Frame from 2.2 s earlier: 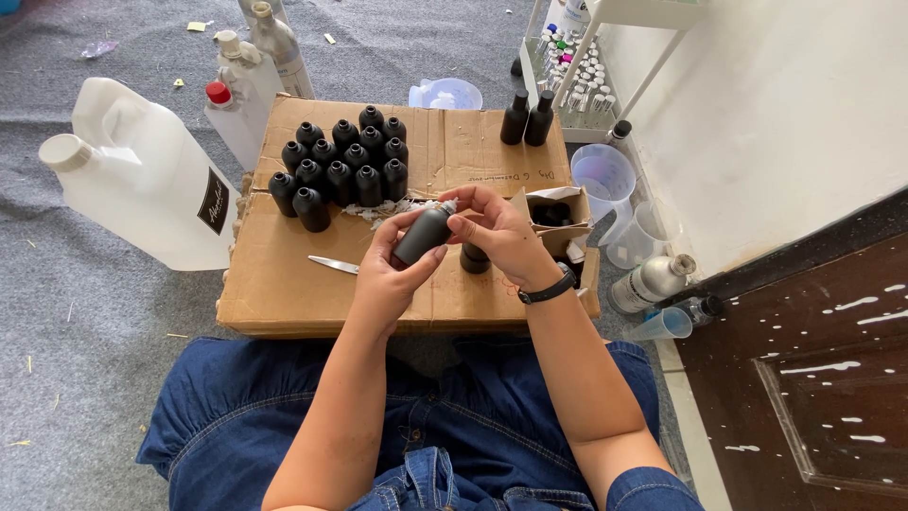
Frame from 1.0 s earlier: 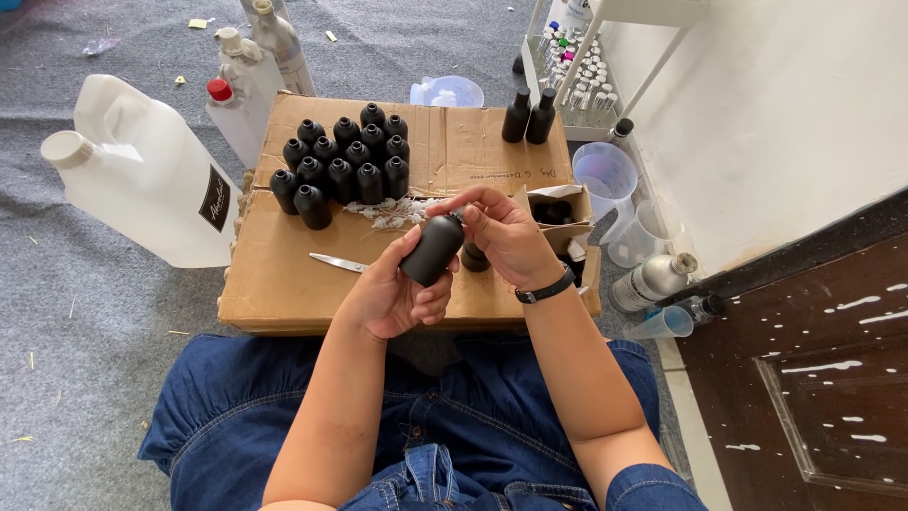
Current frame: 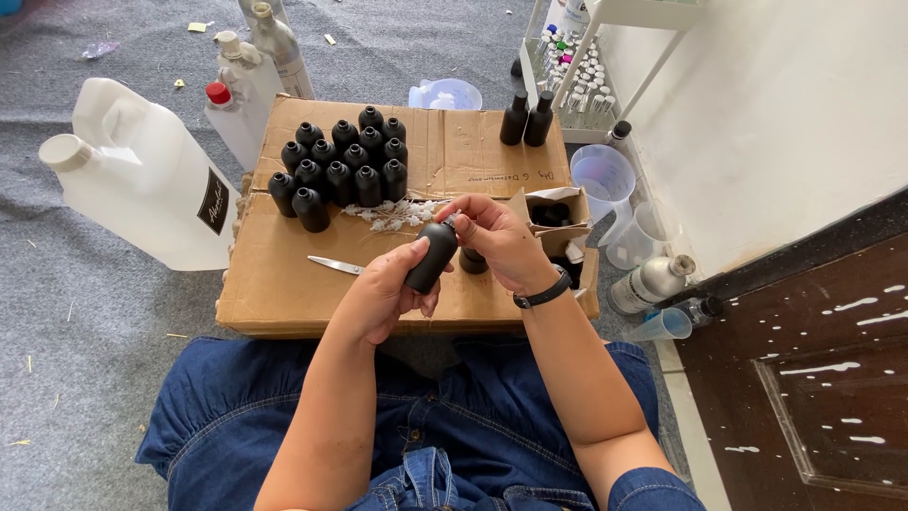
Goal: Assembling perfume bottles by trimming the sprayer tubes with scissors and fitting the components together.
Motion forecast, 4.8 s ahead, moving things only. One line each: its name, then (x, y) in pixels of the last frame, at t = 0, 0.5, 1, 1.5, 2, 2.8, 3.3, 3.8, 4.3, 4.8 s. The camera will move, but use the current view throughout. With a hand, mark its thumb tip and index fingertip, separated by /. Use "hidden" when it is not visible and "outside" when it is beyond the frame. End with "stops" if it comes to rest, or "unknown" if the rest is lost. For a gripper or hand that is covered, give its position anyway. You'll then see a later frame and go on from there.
matte black perfume bottle: (431, 255) (425, 253) (417, 247) (416, 247) (420, 240) (447, 253) (440, 255) (435, 251) (437, 238) (431, 258)
white sprayer pump: (451, 221) (449, 219) (446, 221) (442, 220) (442, 209) (465, 209) (463, 215) (461, 215) (447, 204) (426, 245)
left hand: (417, 235)/(436, 261) (430, 245)/(433, 254) (438, 255)/(420, 242) (443, 255)/(416, 237) (443, 247)/(420, 238) (419, 237)/(465, 275) (419, 229)/(451, 272) (451, 257)/(445, 261) (458, 256)/(440, 234) (459, 267)/(435, 249)
right hand: (460, 214)/(448, 213) (455, 212)/(442, 212) (451, 215)/(441, 209) (443, 215)/(437, 211) (447, 201)/(435, 197) (478, 203)/(454, 206) (468, 216)/(449, 215) (462, 212)/(451, 210) (490, 196)/(484, 163) (573, 226)/(568, 223)

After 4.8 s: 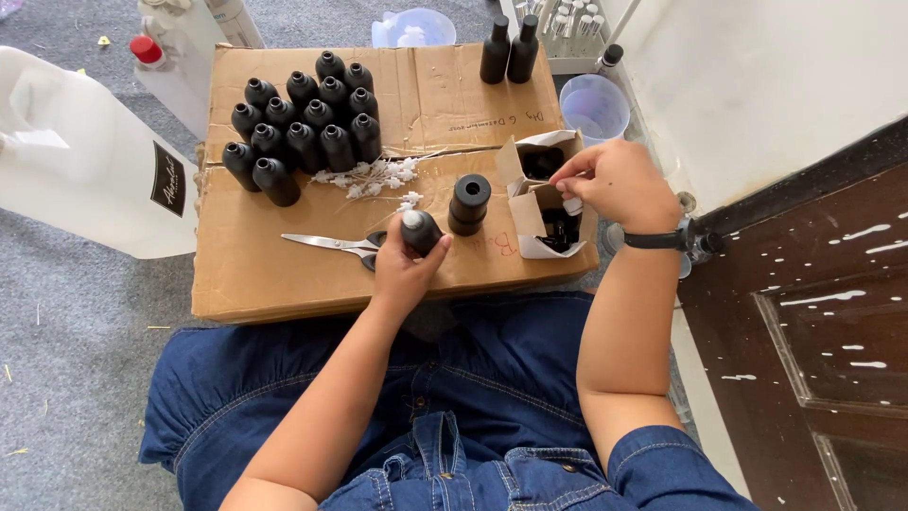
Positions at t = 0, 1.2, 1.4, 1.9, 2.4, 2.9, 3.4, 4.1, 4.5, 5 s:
matte black perfume bottle: (418, 233) (435, 245) (435, 245) (435, 247) (437, 247) (437, 248) (438, 249) (438, 250) (433, 243) (320, 230)
white sprayer pump: (411, 219) (437, 231) (437, 231) (438, 233) (438, 233) (438, 234) (441, 236) (442, 238) (433, 230) (295, 217)
small black collar ring: hidden hidden hidden hidden (552, 212) (559, 217) hidden hidden (569, 185) (436, 231)
left hand: (449, 239)/(421, 222) (466, 255)/(440, 227) (466, 256)/(440, 228) (465, 257)/(439, 228) (466, 257)/(439, 229) (466, 258)/(438, 228) (466, 259)/(439, 229) (466, 259)/(440, 231) (463, 253)/(438, 227) (354, 228)/(325, 217)
right hand: (568, 185)/(562, 183) (550, 228)/(543, 224) (550, 230)/(543, 223) (551, 235)/(546, 226) (563, 223)/(560, 198) (571, 210)/(566, 187) (555, 230)/(550, 219) (551, 230)/(544, 210) (571, 198)/(571, 173) (435, 245)/(433, 214)

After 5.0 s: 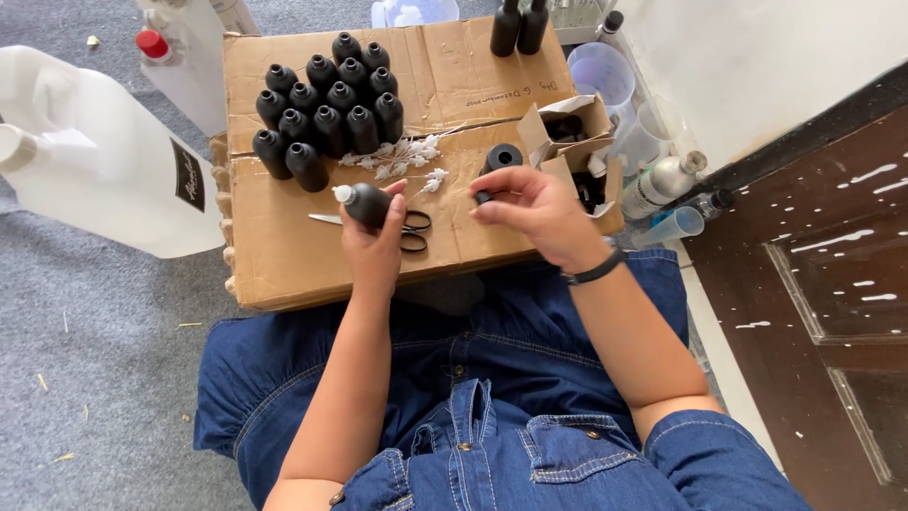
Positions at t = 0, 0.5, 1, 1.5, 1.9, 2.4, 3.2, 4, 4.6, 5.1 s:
matte black perfume bottle: (367, 204) (349, 223) (350, 223) (360, 225) (359, 226) (358, 226) (358, 226) (358, 228) (358, 227) (341, 219)
white sprayer pump: (343, 193) (336, 215) (340, 212) (356, 214) (355, 215) (354, 215) (354, 214) (355, 215) (355, 215) (325, 206)
small black collar ring: (482, 197) (431, 190) (413, 181) (406, 183) (404, 183) (405, 183) (433, 185) (422, 165) (408, 146) (425, 130)
left hand: (399, 201)/(372, 192) (383, 221)/(352, 209) (382, 217)/(354, 209) (392, 222)/(361, 207) (391, 223)/(360, 209) (389, 224)/(360, 209) (390, 225)/(359, 209) (390, 226)/(361, 210) (390, 226)/(359, 208) (374, 215)/(344, 202)
right hand: (483, 211)/(478, 181) (424, 205)/(423, 182) (419, 184)/(406, 170) (412, 184)/(402, 175) (407, 189)/(407, 171) (398, 194)/(399, 172) (426, 189)/(421, 185) (422, 171)/(418, 168) (403, 159)/(411, 132) (424, 140)/(425, 113)

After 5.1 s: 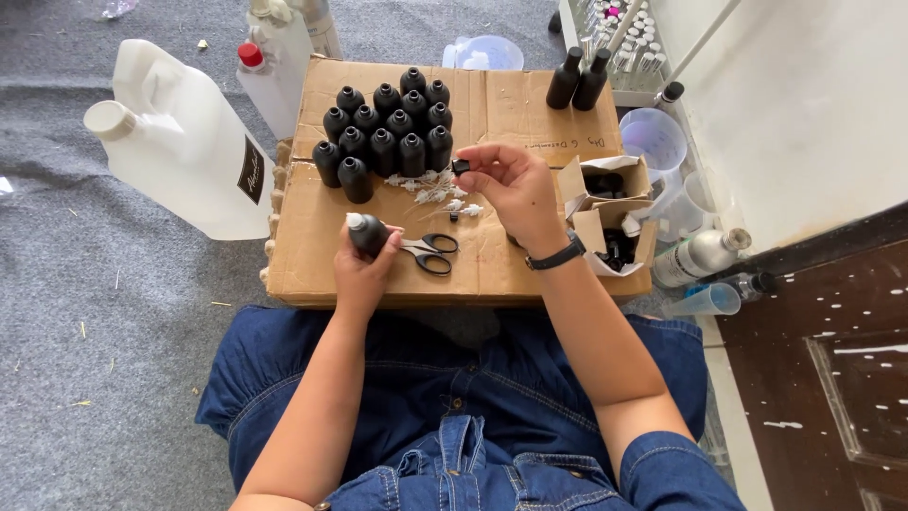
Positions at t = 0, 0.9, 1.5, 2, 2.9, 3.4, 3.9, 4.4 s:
matte black perfume bottle: (367, 236) (469, 220) (466, 240) (453, 251) (457, 251) (458, 231) (450, 220) (464, 225)
white sprayer pump: (355, 221) (491, 179) (490, 209) hidden hidden hidden hidden hidden
small black collar ring: (460, 166) (513, 175) (504, 203) (491, 218) (492, 219) (483, 188) (465, 175) (498, 191)
black cylindrical capping tool: (526, 218) (526, 218) (526, 218) (526, 218) (526, 218) (526, 218) (524, 216) (556, 167)
left hand: (399, 237)/(373, 220) (470, 213)/(479, 193) (457, 221)/(477, 223) (446, 230)/(463, 237) (452, 229)/(468, 232) (448, 212)/(466, 212) (454, 221)/(454, 202) (483, 239)/(468, 197)
right hand: (457, 175)/(462, 151) (513, 185)/(518, 159) (509, 210)/(506, 188) (497, 220)/(492, 203) (489, 232)/(484, 208) (515, 213)/(526, 155) (521, 227)/(514, 186) (610, 142)/(599, 123)

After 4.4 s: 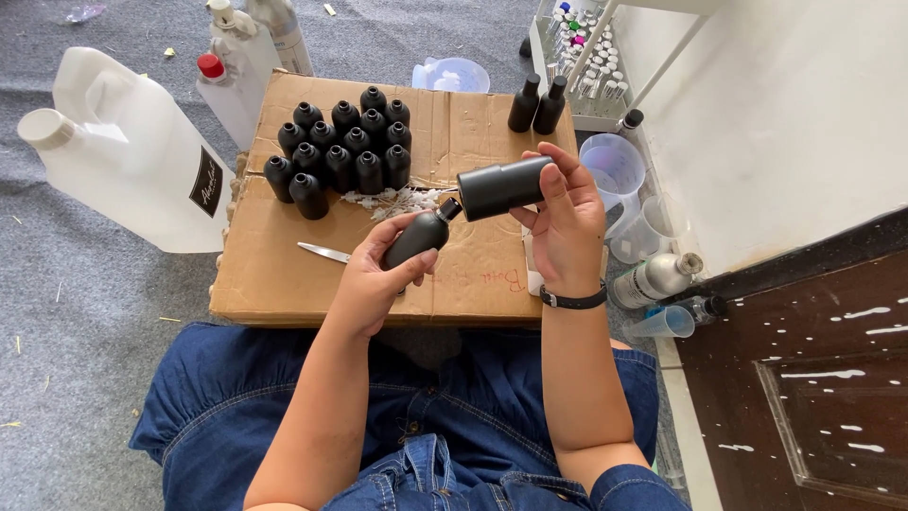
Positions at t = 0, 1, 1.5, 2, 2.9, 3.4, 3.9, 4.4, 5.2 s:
black cylindrical capping tool: (505, 187) (499, 191) (492, 193) (487, 195) (488, 196) (486, 198) (497, 195) (488, 199) (489, 199)
left hand: (432, 256)/(421, 214) (428, 242)/(424, 228) (423, 238)/(421, 231) (423, 242)/(418, 237) (426, 239)/(418, 229) (431, 252)/(420, 234) (432, 242)/(421, 230) (430, 246)/(426, 234) (431, 249)/(422, 235)
right hand: (555, 166)/(547, 147) (479, 201)/(538, 144) (478, 194)/(526, 148) (470, 199)/(513, 145) (478, 193)/(518, 157) (473, 199)/(510, 150) (464, 204)/(536, 149) (485, 193)/(511, 160) (478, 200)/(513, 154)

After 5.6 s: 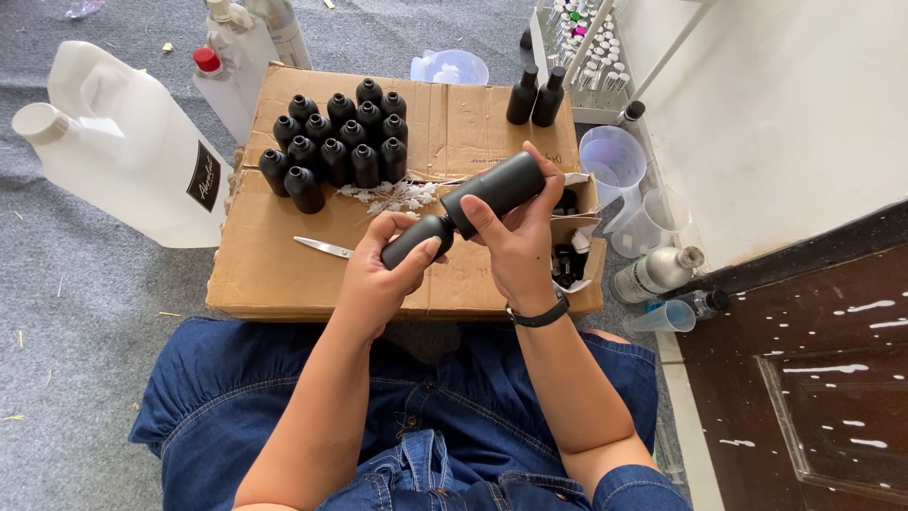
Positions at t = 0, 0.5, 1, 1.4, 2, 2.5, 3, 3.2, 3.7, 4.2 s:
matte black perfume bottle: (417, 243) (415, 247) (417, 247) (428, 247) (442, 252) (449, 255) (454, 251) (459, 242) (460, 255) (454, 260)
black cylindrical capping tool: (492, 193) (486, 195) (493, 197) (492, 188) (521, 203) (527, 209) (533, 204) (538, 197) (534, 202) (528, 206)
left hand: (431, 241)/(419, 227) (429, 248)/(419, 232) (435, 248)/(422, 225) (411, 222)/(426, 236) (419, 227)/(454, 254) (436, 241)/(441, 243) (461, 258)/(447, 235) (478, 265)/(454, 225) (468, 254)/(468, 262) (472, 262)/(470, 248)
right hand: (472, 195)/(535, 146) (473, 195)/(517, 146) (469, 202)/(536, 147) (506, 179)/(538, 134) (524, 188)/(518, 177) (531, 183)/(524, 188) (534, 177)/(525, 185) (538, 171)/(531, 179) (529, 176)/(530, 178) (523, 182)/(522, 181)

